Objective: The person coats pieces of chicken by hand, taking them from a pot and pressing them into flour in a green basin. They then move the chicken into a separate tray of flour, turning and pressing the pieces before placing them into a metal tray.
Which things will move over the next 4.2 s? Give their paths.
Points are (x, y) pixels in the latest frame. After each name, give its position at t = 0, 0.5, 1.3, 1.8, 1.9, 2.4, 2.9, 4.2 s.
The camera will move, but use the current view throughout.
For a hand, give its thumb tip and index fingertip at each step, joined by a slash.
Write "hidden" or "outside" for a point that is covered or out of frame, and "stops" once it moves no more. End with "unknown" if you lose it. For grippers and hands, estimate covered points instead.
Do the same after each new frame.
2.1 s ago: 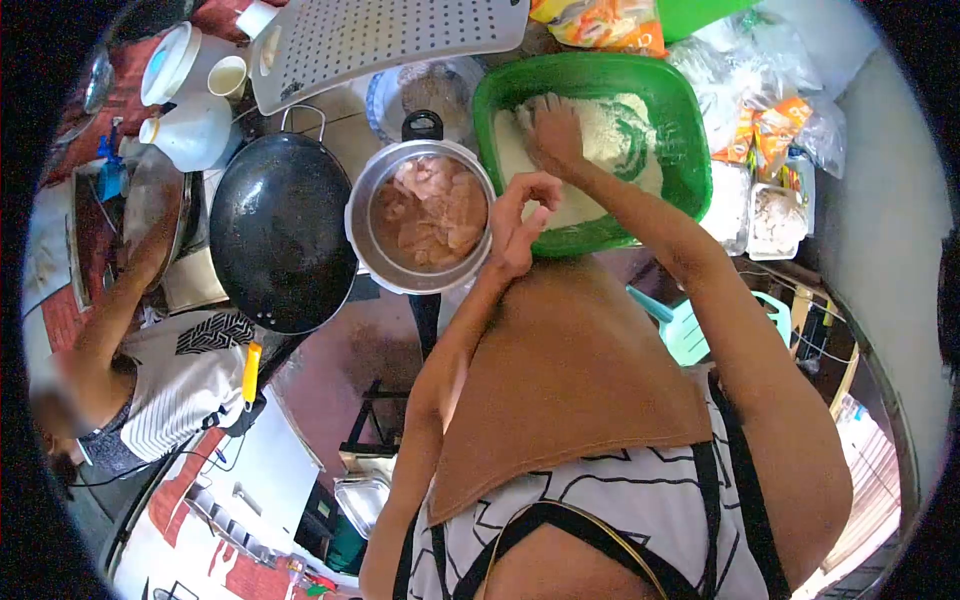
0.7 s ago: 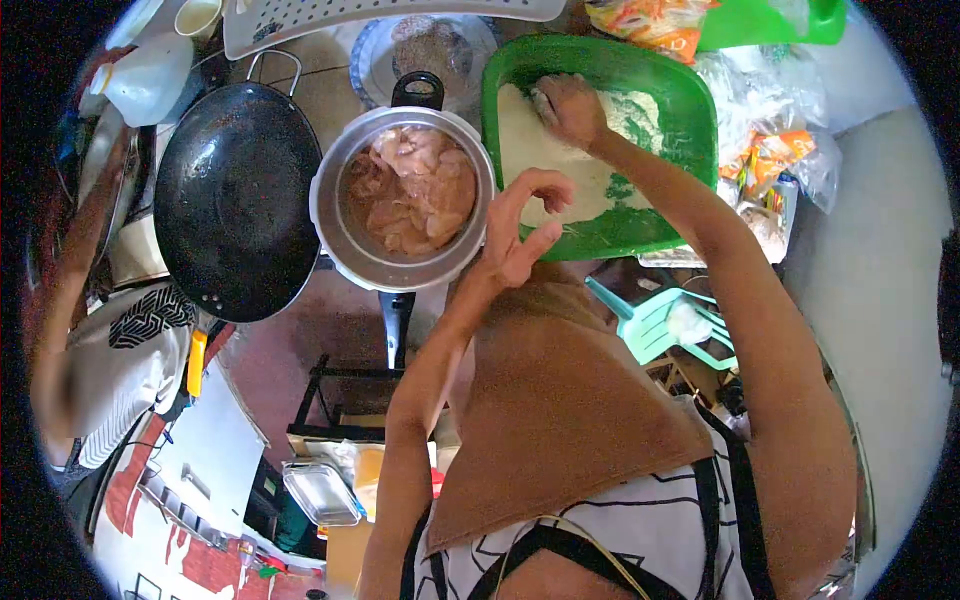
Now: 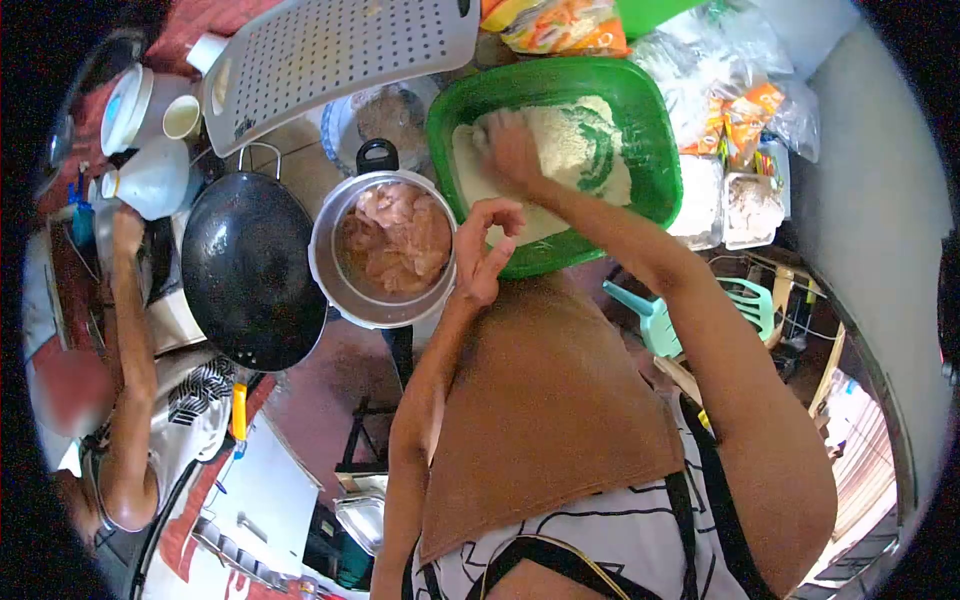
flour-coated chicken piece: (492, 138) (485, 157) (488, 160) (526, 152) (524, 152) (556, 157) (574, 143) (578, 180)
right hand: (477, 141)/(484, 129) (476, 169)/(475, 147) (478, 197)/(465, 152) (508, 186)/(503, 139) (510, 182)/(503, 138) (552, 165)/(545, 138) (588, 150)/(595, 127) (578, 156)/(562, 153)

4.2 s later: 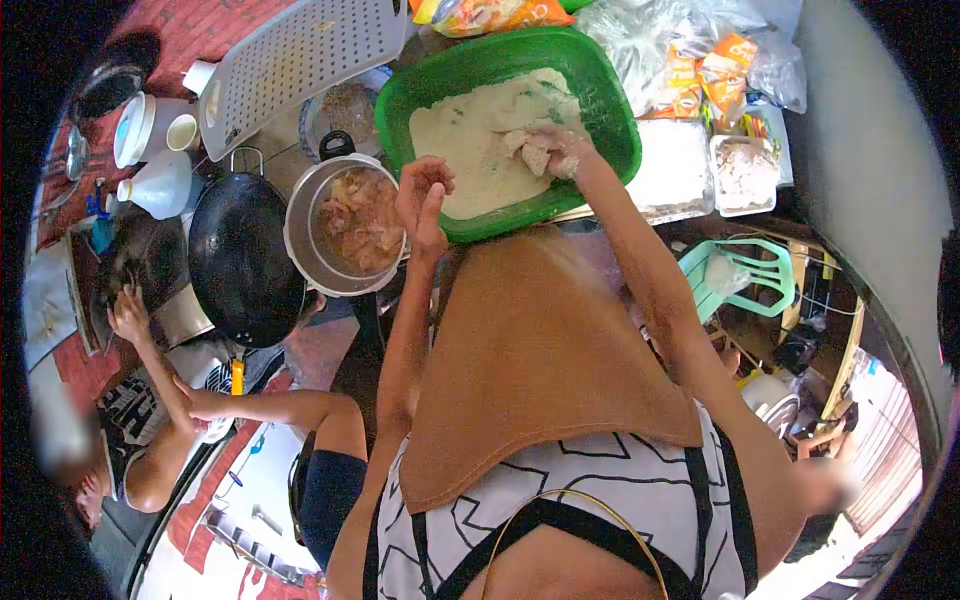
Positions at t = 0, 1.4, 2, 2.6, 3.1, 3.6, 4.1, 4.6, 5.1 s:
flour-coated chicken piece: (534, 148) (516, 156) (467, 168) (479, 173) (511, 129) (481, 117) (518, 119) (494, 124) (519, 139)
right hand: (529, 124)/(516, 125) (532, 173)/(540, 161) (459, 137)/(445, 159) (464, 162)/(457, 177) (493, 121)/(493, 124) (458, 148)/(445, 107) (496, 138)/(496, 101) (487, 133)/(490, 117) (513, 148)/(520, 130)

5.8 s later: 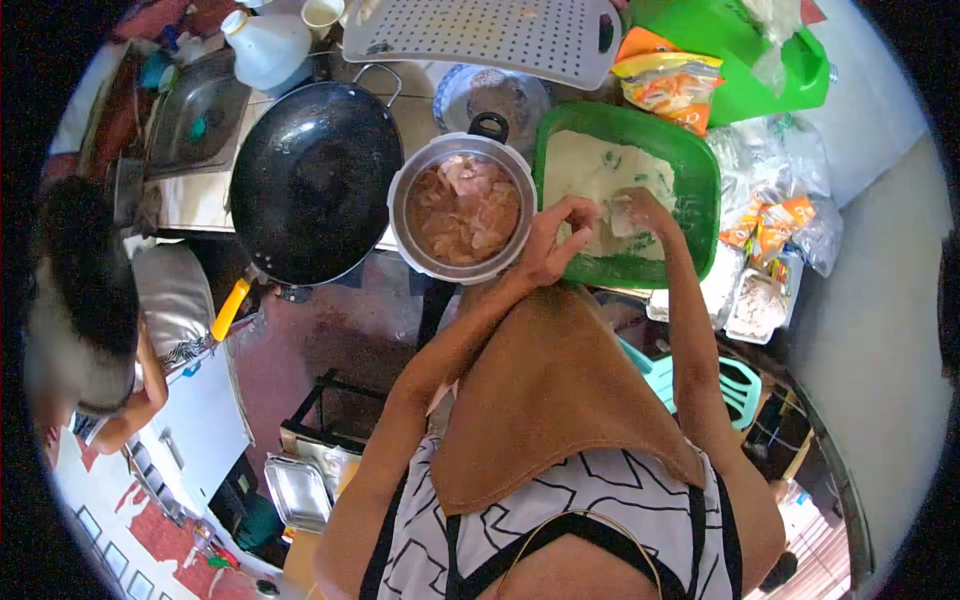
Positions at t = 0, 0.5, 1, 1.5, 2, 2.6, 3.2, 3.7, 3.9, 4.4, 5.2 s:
flour-coated chicken piece: (621, 216) (623, 237) (647, 187) (650, 188) (645, 200) (702, 244) (804, 332) (759, 297) (763, 296) (753, 303) (753, 303)
left hand: (588, 233)/(593, 215) (587, 234)/(594, 217) (588, 236)/(596, 218) (588, 232)/(593, 211) (589, 227)/(589, 202) (585, 217)/(588, 203) (582, 211)/(586, 199) (589, 208)/(590, 198) (588, 207)/(588, 197) (586, 214)/(586, 202) (461, 199)/(471, 197)
right hand: (621, 219)/(606, 203) (618, 219)/(610, 216) (644, 199)/(643, 206) (656, 180)/(653, 179) (660, 198)/(647, 194) (732, 253)/(720, 239) (804, 338)/(805, 328) (764, 308)/(772, 299) (768, 306)/(779, 294) (783, 270)/(788, 265) (552, 202)/(556, 168)

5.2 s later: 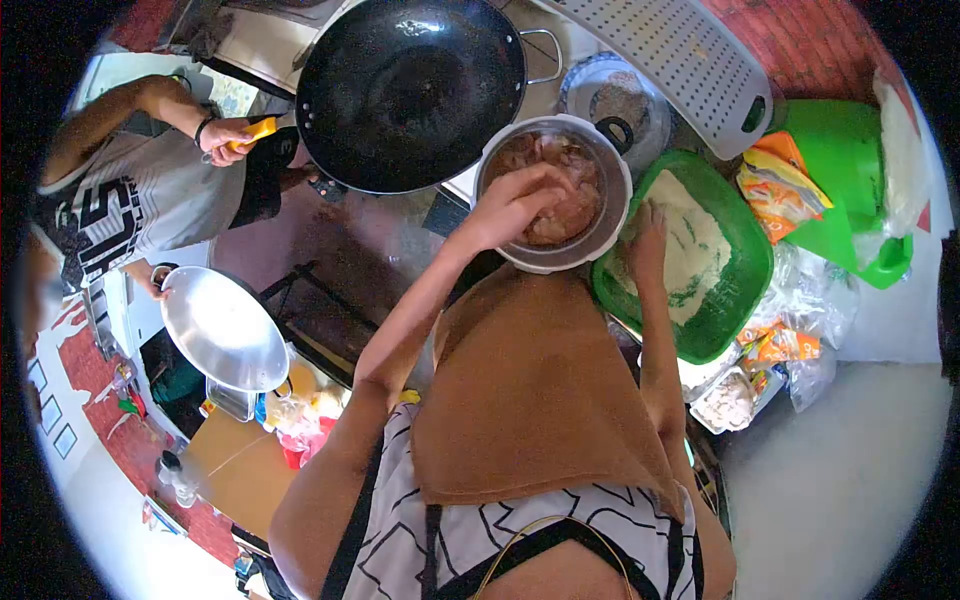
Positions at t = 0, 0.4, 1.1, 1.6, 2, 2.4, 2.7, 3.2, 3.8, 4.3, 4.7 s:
left hand: (560, 196)/(568, 198) (563, 202)/(546, 168) (551, 227)/(548, 206) (573, 210)/(579, 192) (549, 189)/(543, 179) (564, 192)/(546, 175) (561, 189)/(535, 175) (542, 205)/(525, 179) (524, 201)/(526, 181) (565, 219)/(544, 199) (560, 220)/(553, 189)
right hand: (621, 229)/(643, 201) (640, 264)/(654, 239) (680, 265)/(685, 253) (675, 277)/(679, 265) (674, 264)/(678, 252) (664, 253)/(664, 241) stops

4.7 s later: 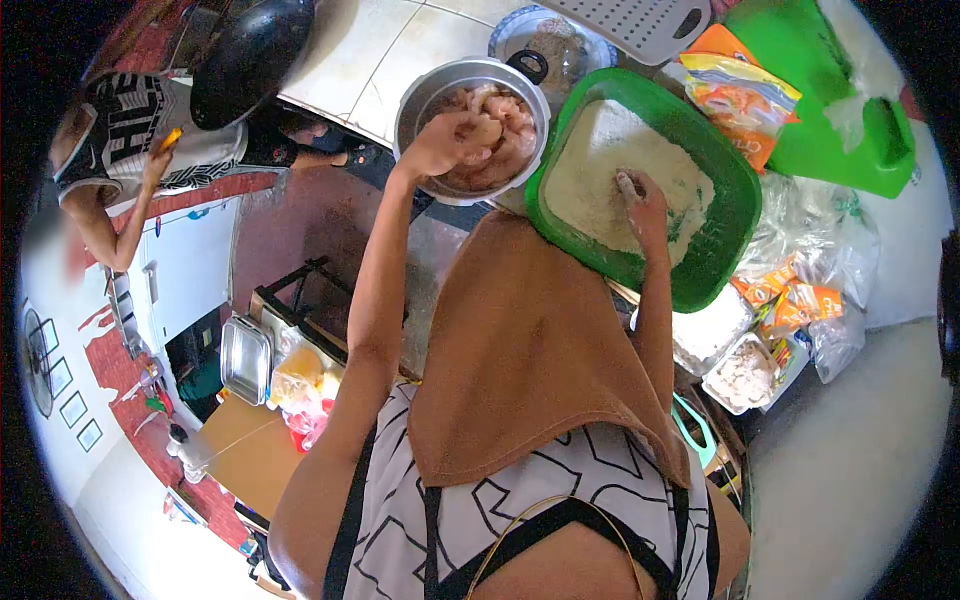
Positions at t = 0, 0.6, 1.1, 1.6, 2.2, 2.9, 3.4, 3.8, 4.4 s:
left hand: (488, 153)/(484, 128) (482, 140)/(484, 120) (490, 146)/(490, 129) (471, 140)/(470, 138) (479, 123)/(483, 117) (455, 82)/(485, 92) (458, 82)/(481, 98) (475, 114)/(481, 113) (486, 131)/(477, 126)

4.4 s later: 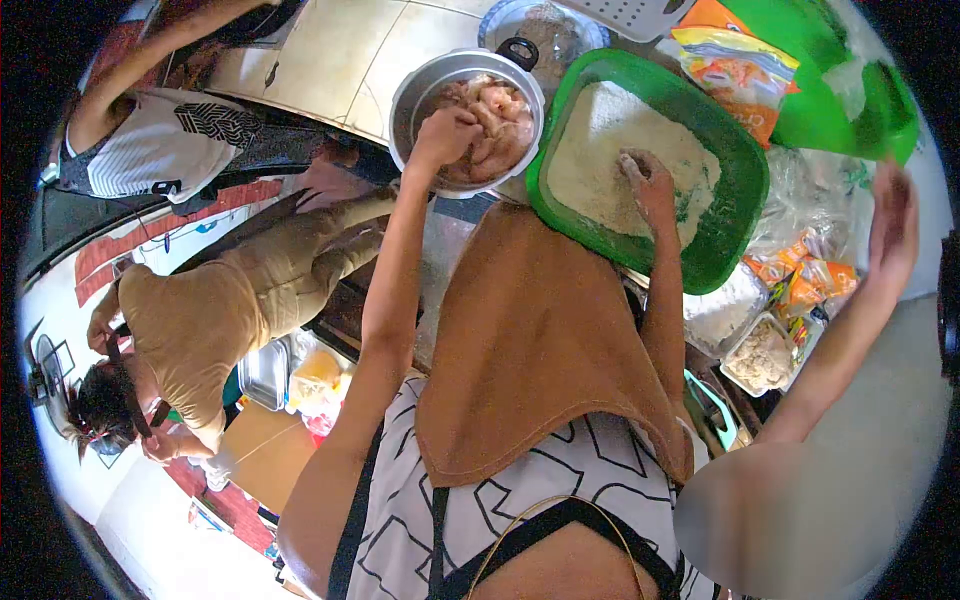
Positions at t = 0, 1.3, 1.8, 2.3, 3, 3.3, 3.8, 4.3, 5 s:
raw chicken piece: hidden (491, 121) (488, 123) (468, 131) (475, 116) (482, 116) (462, 108) (478, 121) (491, 102)
left hand: (479, 124)/(471, 119) (479, 113)/(482, 107) (498, 109)/(491, 110) (469, 132)/(457, 122) (485, 115)/(478, 99) (497, 115)/(482, 106) (464, 95)/(464, 98) (472, 82)/(478, 99) (490, 107)/(488, 90)
right hand: (624, 159)/(625, 153) (600, 166)/(603, 156) (601, 168)/(603, 160) (600, 165)/(602, 159) stops

